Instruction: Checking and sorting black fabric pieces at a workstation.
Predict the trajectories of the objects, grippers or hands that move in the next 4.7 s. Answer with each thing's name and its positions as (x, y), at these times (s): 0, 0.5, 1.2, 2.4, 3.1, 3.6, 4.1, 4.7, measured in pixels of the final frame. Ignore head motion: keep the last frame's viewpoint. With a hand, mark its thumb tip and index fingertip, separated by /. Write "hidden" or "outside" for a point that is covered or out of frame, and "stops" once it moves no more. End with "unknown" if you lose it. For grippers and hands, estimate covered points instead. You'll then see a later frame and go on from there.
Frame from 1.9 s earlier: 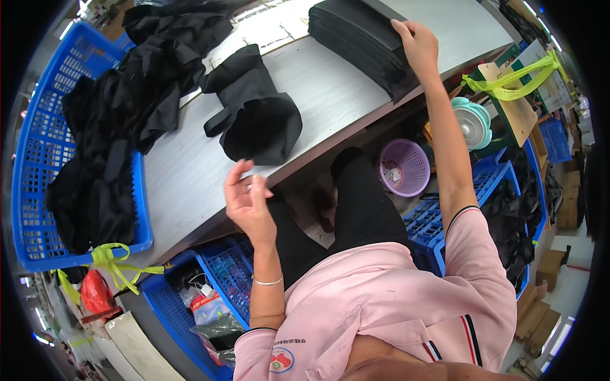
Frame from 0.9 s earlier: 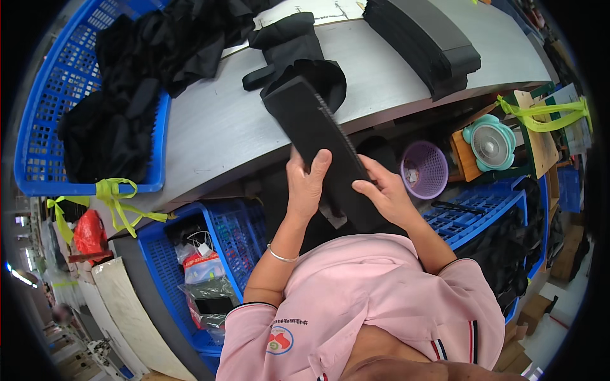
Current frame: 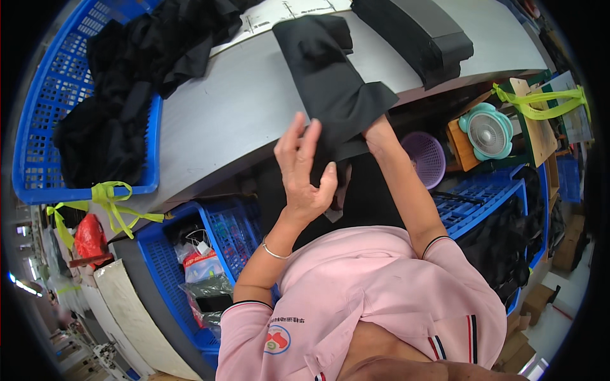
black fabric sleeve with loop: (329, 84) (334, 83) (324, 89) (307, 81) (299, 95) (320, 141) (337, 172) (461, 198)
gray and black stiff panel: (349, 150) (354, 144) (346, 150) hidden hidden hidden (302, 104) hidden
left hand: (333, 162)/(321, 121) (328, 143)/(322, 107) (333, 153)/(319, 114) (306, 142)/(311, 149) (291, 164)/(298, 160) (299, 164)/(299, 149) (273, 158)/(296, 148) (355, 165)/(365, 162)
right hand: (346, 95)/(338, 86) (362, 99)/(345, 92) (348, 104)/(330, 104) (302, 139)/(294, 115) (301, 168)/(289, 146) (372, 138)/(369, 132) (341, 151)/(341, 149) (476, 192)/(470, 191)

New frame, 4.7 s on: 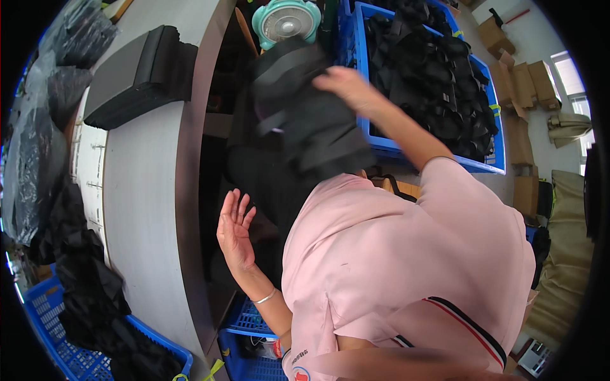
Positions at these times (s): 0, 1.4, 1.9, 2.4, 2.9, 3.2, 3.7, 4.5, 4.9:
black fabric sleeve with loop: hidden hidden (152, 256) (131, 279) (166, 229) (170, 239) (182, 229) (183, 221) (147, 239)
left hand: (223, 213)/(231, 194) (100, 273)/(89, 278) (170, 270)/(153, 273) (161, 257)/(147, 259) (216, 217)/(215, 222) (213, 230)/(210, 232) (233, 226)/(230, 228) (246, 238)/(245, 234) (166, 245)/(163, 251)
right hand: (316, 82)/(314, 86) (272, 132)/(258, 118) (175, 234)/(140, 221) (188, 245)/(175, 248) (207, 200)/(205, 200) (199, 203)/(199, 213) (178, 211)/(165, 212) (158, 223)/(152, 219) (136, 244)/(125, 244)

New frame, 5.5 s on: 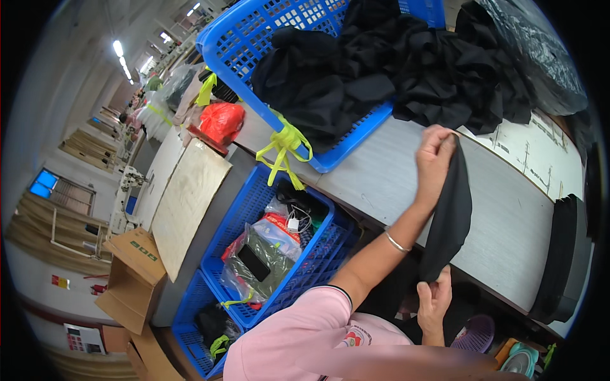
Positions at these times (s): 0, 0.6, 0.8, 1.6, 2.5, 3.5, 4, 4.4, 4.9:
black fabric sleeve with loop: (450, 210) (473, 298) (462, 296) (434, 332) (418, 325) (434, 296) (480, 237) (490, 238) (497, 241)
left hand: (455, 143)/(458, 146) (467, 254)/(467, 252) (458, 253)/(458, 251) (436, 300)/(443, 305) (445, 264)/(451, 251) (418, 254)/(432, 247) (436, 264)/(445, 257) (467, 213)/(472, 200) (470, 213)/(483, 223)
right hand: (428, 282)/(434, 266) (493, 284)/(486, 279) (472, 286)/(480, 279) (430, 305)/(434, 295) (461, 323)/(455, 316) (448, 316)/(453, 314) (526, 246)/(532, 233) (492, 250)/(487, 235) (505, 254)/(494, 235)

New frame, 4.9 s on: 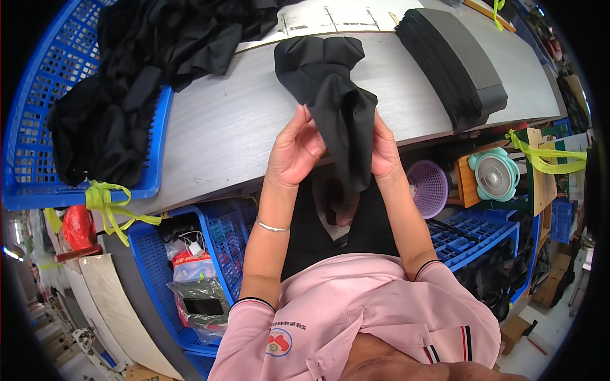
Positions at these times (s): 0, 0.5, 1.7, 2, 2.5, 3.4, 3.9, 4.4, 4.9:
black fabric sleeve with loop: (332, 100) (321, 101) (335, 90) (335, 90) (335, 90) (369, 132) (390, 157) (390, 163) (396, 168)
gray and black stiff panel: (465, 53) (465, 53) (472, 57) (334, 164) (347, 179) (366, 194) (377, 203) (382, 200) (384, 202)
left hand: (297, 104)/(321, 100) (287, 114)/(279, 112) (363, 176)/(362, 142) (336, 207)/(360, 150) (357, 188)/(353, 166) (356, 194)/(379, 179) (353, 181)/(346, 152) (358, 185)/(369, 159) (358, 187)/(375, 165)
right hand: (375, 107)/(347, 101) (381, 112)/(386, 101) (471, 103)/(473, 105) (364, 237)/(366, 234) (370, 219)/(376, 191) (357, 157)/(355, 138) (390, 137)/(375, 128) (396, 142)/(377, 132) (403, 152)/(384, 139)

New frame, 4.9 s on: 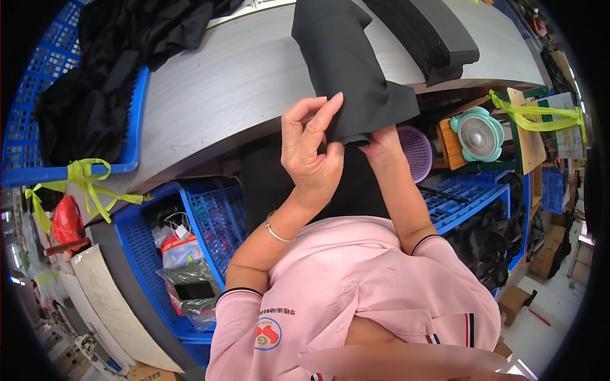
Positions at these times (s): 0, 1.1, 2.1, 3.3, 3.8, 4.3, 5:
black fabric sleeve with loop: (348, 74) (319, 61) (344, 81) (465, 210) (498, 318) hidden hidden
left hand: (328, 129)/(338, 97) (289, 133)/(291, 116) (288, 149)/(296, 143) (361, 157)/(362, 142) (339, 154)/(340, 149) (317, 148)/(316, 144) (249, 79)/(248, 68)
right hand: (371, 95)/(351, 86) (323, 119)/(318, 103) (321, 155)/(319, 146) (455, 184)/(453, 179) (487, 323)/(486, 325) (447, 292)/(451, 292) (352, 98)/(356, 74)

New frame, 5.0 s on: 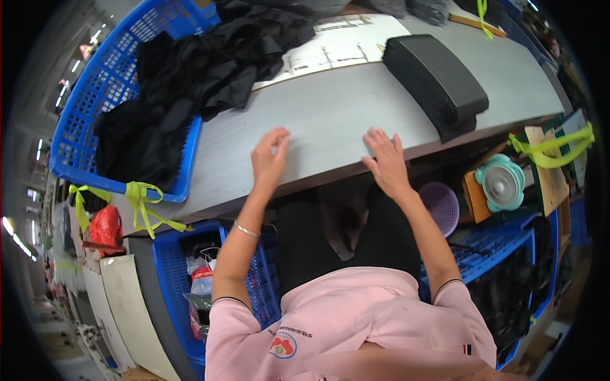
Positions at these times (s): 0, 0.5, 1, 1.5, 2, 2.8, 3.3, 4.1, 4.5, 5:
black fabric sleeve with loop: (232, 88) (236, 83) (322, 119) (331, 151) (377, 159) (369, 149) (327, 172) (363, 233) (352, 218) (311, 216)
left hand: (283, 142)/(283, 132) (238, 96)/(238, 92) (358, 176)/(360, 170) (394, 205)/(400, 199) (363, 170)/(348, 140) (339, 159)/(344, 154) (294, 123)/(298, 125) (345, 212)/(361, 210) (378, 173)/(387, 159) (301, 157)/(302, 141)
right hand: (371, 159)/(374, 138) (359, 162)/(359, 142) (333, 172)/(338, 171) (343, 181)/(349, 184) (358, 153)/(365, 156) (357, 147)/(356, 140) (366, 219)/(360, 208) (325, 184)/(320, 186) (319, 226)/(316, 232) (343, 190)/(345, 185)

